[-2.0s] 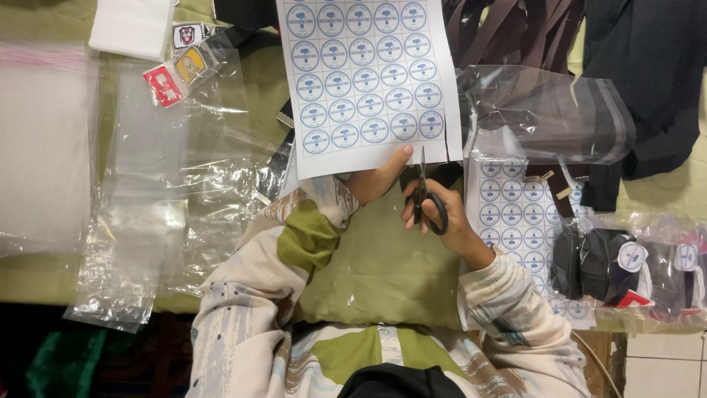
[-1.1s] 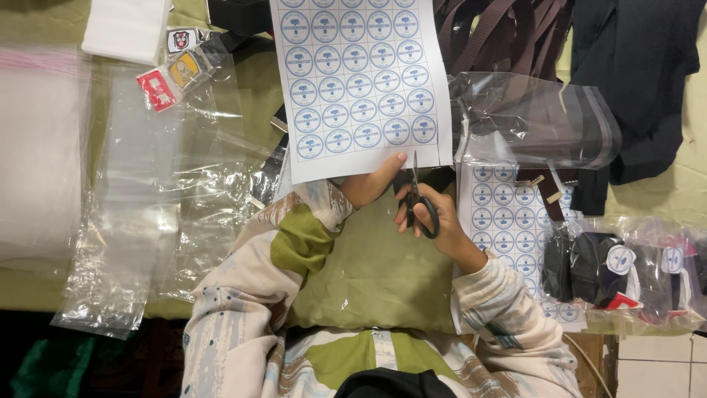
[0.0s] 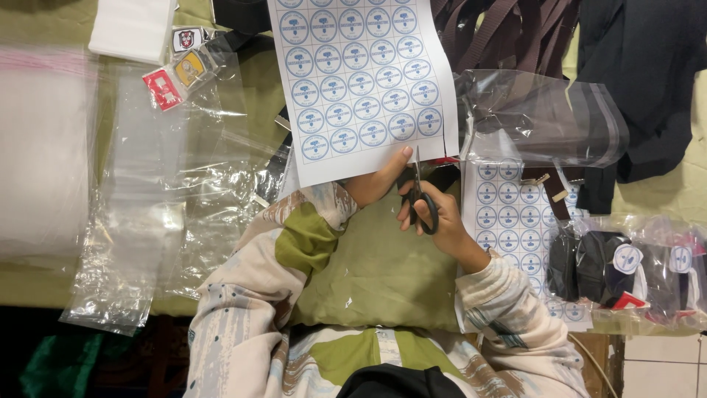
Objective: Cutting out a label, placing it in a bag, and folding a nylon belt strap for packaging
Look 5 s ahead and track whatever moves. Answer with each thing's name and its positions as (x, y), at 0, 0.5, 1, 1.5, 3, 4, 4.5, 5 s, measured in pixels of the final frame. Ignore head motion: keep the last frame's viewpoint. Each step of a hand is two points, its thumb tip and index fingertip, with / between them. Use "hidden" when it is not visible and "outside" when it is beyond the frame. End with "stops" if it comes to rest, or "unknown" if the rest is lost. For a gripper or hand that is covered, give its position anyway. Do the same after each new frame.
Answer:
sheet of round blue labels: (361, 73) (360, 73) (360, 74) (364, 77) (378, 76) stops
right hand: (416, 200)/(401, 194) (413, 198)/(401, 192) (410, 199)/(401, 193) (416, 198)/(402, 192) (429, 193)/(407, 187) (427, 192)/(407, 186) stops

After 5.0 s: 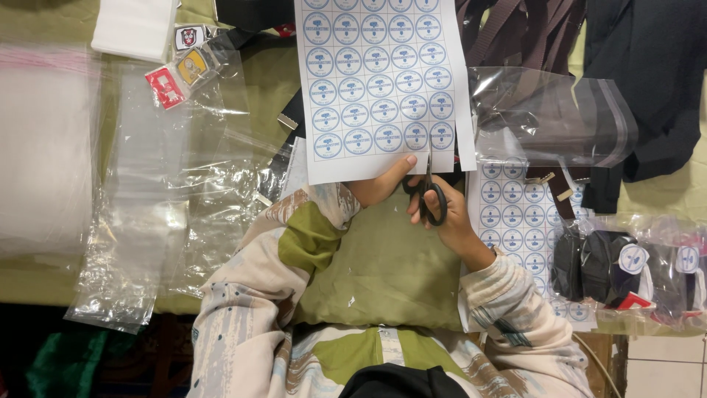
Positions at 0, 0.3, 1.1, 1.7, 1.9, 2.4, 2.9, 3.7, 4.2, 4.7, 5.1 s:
right hand: (428, 188)/(411, 185) (428, 188)/(412, 186) (438, 191)/(428, 174) (433, 187)/(418, 182) (432, 186)/(418, 182) (438, 186)/(420, 180) stops

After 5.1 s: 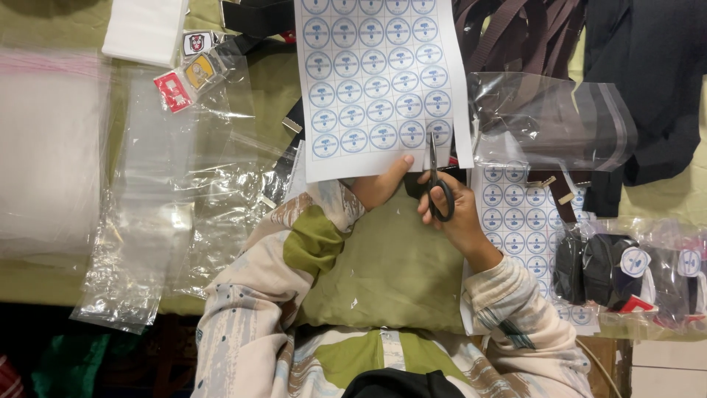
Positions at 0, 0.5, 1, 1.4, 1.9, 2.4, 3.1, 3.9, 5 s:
black-handled scissors: (435, 184) (426, 228) (463, 225) (469, 210) (454, 199) (445, 195) (443, 194) stops
sheet of round blue labels: (379, 72) (374, 48) (467, 84) (468, 84) (485, 82) (473, 79) (471, 80) stops
left hand: (418, 159)/(406, 137) (367, 112)/(378, 103) (393, 137)/(399, 118) (388, 150)/(395, 139) (414, 172)/(420, 133) (413, 167)/(406, 126) (412, 167)/(404, 127) (411, 166)/(401, 127) (409, 165)/(397, 126)
right hand: (433, 185)/(422, 179) (430, 246)/(414, 237) (479, 229)/(437, 235) (489, 210)/(438, 213) (459, 197)/(427, 199) (450, 194)/(421, 198) (451, 196)/(421, 197) (447, 193)/(421, 196) (442, 193)/(420, 197)

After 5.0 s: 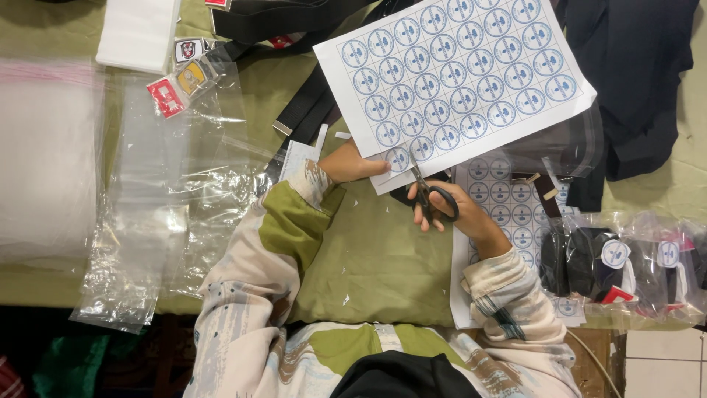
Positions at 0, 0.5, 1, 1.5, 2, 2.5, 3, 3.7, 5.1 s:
sheet of round blue labels: (453, 76) (450, 76) (449, 76) (449, 75) (449, 75) (449, 78) (449, 79) (449, 76) (456, 58)
right hand: (430, 191)/(409, 195) (428, 192)/(409, 193) (427, 195)/(409, 192) (426, 194)/(411, 193) (425, 196)/(411, 192) (426, 196)/(412, 194) (425, 196)/(411, 192) (425, 196)/(412, 193) (426, 186)/(425, 183)

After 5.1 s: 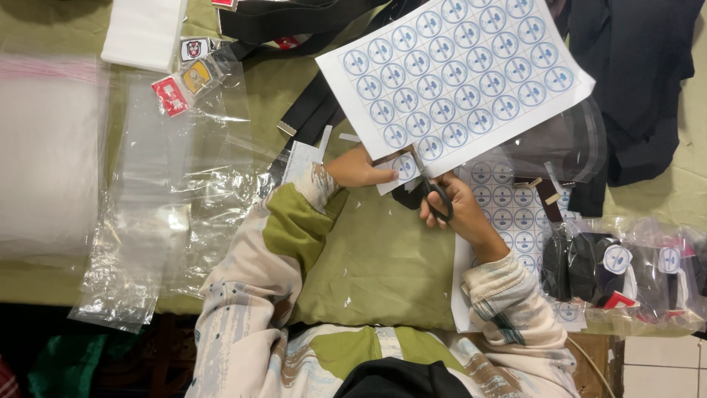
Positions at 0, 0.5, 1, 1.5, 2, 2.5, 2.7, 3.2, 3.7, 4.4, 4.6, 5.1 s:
single round blue label piece: (399, 170) (400, 151) (394, 131) (399, 137) (403, 137) (405, 135) (406, 136) (405, 142) (405, 147) stops
left hand: (402, 175)/(400, 137) (404, 158)/(396, 164) (397, 133)/(393, 166) (405, 140)/(392, 169) (408, 149)/(392, 175) (401, 148)/(394, 171) (402, 147)/(395, 172) (407, 156)/(397, 180) (406, 163)/(400, 185) (407, 157)/(390, 178) stops
right hand: (428, 189)/(428, 186) (433, 190)/(431, 177) (420, 209)/(405, 191) (418, 209)/(405, 190) (418, 206)/(410, 191) (419, 203)/(411, 189) (418, 204)/(411, 190) stops

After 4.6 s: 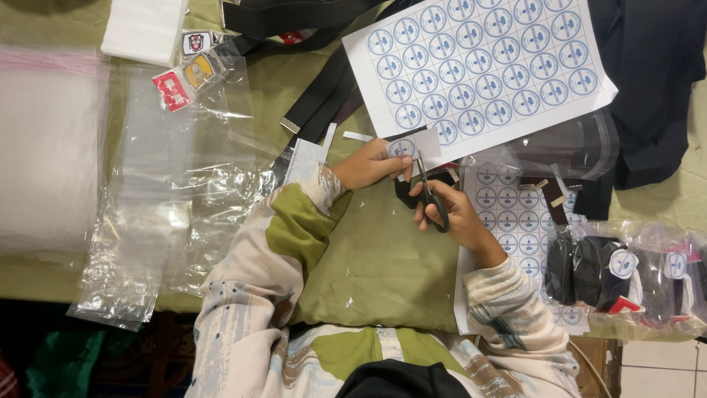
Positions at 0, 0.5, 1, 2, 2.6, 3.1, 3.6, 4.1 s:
left hand: (415, 158)/(396, 179) (415, 158)/(395, 180) (415, 156)/(396, 180) (408, 144)/(401, 173) (408, 144)/(398, 169) (412, 162)/(404, 179) stops

